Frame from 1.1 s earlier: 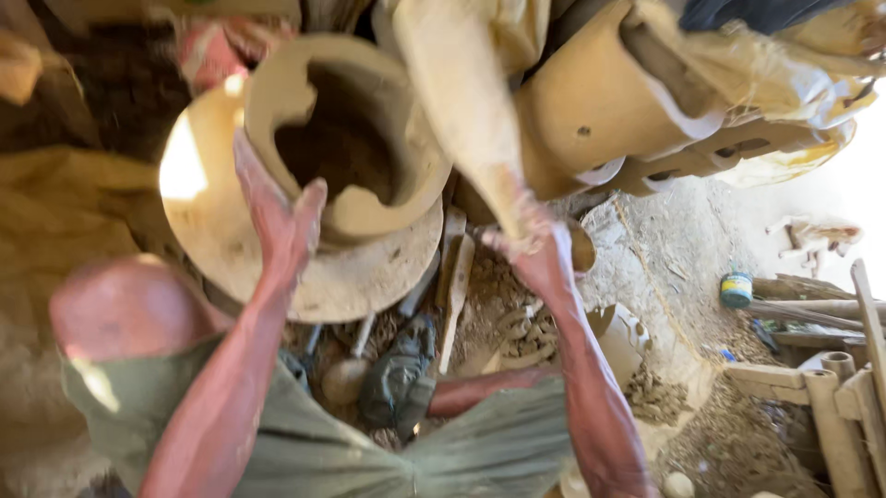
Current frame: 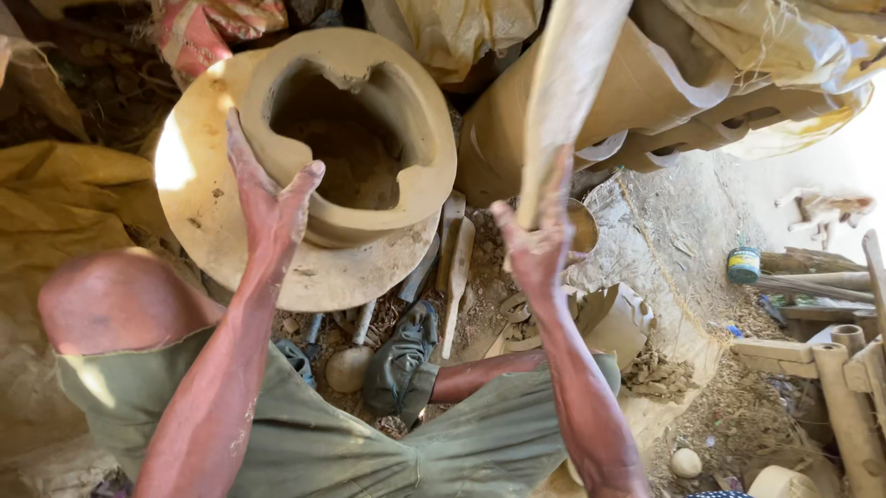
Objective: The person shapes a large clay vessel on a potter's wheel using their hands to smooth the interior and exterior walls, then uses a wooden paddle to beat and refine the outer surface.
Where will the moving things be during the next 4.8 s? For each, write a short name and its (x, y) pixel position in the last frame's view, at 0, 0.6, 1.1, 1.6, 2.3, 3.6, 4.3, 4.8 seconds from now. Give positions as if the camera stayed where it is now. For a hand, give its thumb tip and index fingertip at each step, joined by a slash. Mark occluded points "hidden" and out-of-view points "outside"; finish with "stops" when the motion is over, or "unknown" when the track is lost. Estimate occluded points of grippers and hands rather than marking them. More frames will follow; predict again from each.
large clay vessel with notched rim: (349, 136) (344, 142) (365, 157) (382, 153) (399, 161) (409, 163) (396, 158) (365, 158)
large wooden paddle: (561, 104) (432, 131) (615, 237) (429, 236) (476, 252) (496, 256) (415, 239) (415, 252)
left hand: (319, 169)/(223, 112) (310, 182)/(221, 98) (342, 171)/(296, 100) (422, 227)/(399, 224) (430, 222)/(406, 227) (429, 225)/(408, 229) (422, 228)/(405, 231) (417, 227)/(393, 231)
right hand: (504, 208)/(551, 172) (470, 244)/(482, 173) (504, 289)/(537, 257) (396, 294)/(432, 247) (417, 276)/(415, 276) (453, 277)/(462, 268) (392, 305)/(421, 260) (384, 314)/(417, 269)

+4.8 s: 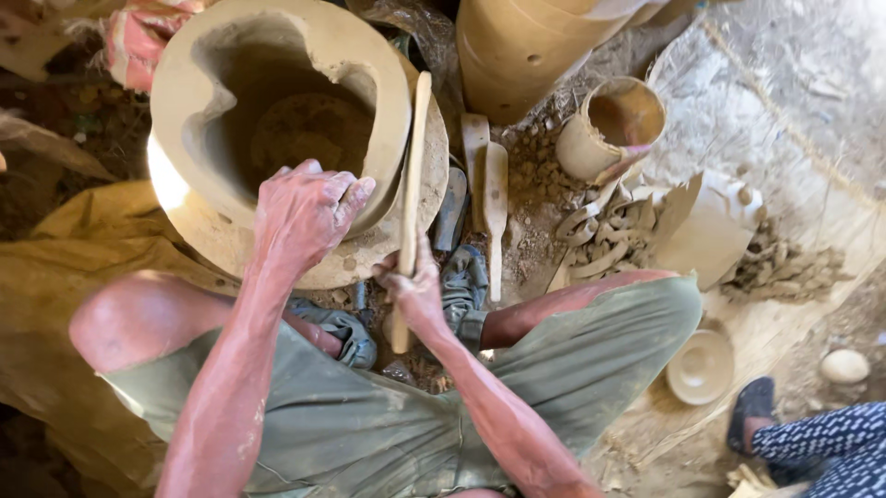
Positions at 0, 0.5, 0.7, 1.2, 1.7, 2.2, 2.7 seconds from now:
large clay vessel with notched rim: (281, 118) (275, 123) (277, 124) (286, 106) (318, 120) (309, 124) (296, 121)
large wooden paddle: (413, 201) (468, 163) (415, 169) (432, 157) (449, 175) (450, 196) (428, 171)
left hand: (371, 182)/(353, 192) (367, 190)/(339, 205) (365, 193)/(338, 206) (348, 200)/(332, 206) (336, 166)/(331, 159) (402, 157)/(363, 152) (396, 165)/(361, 166)
right hand: (390, 276)/(422, 218) (424, 241)/(447, 207) (386, 247)/(425, 191) (421, 242)/(450, 182) (436, 259)/(464, 199) (404, 253)/(440, 220) (392, 245)/(453, 188)

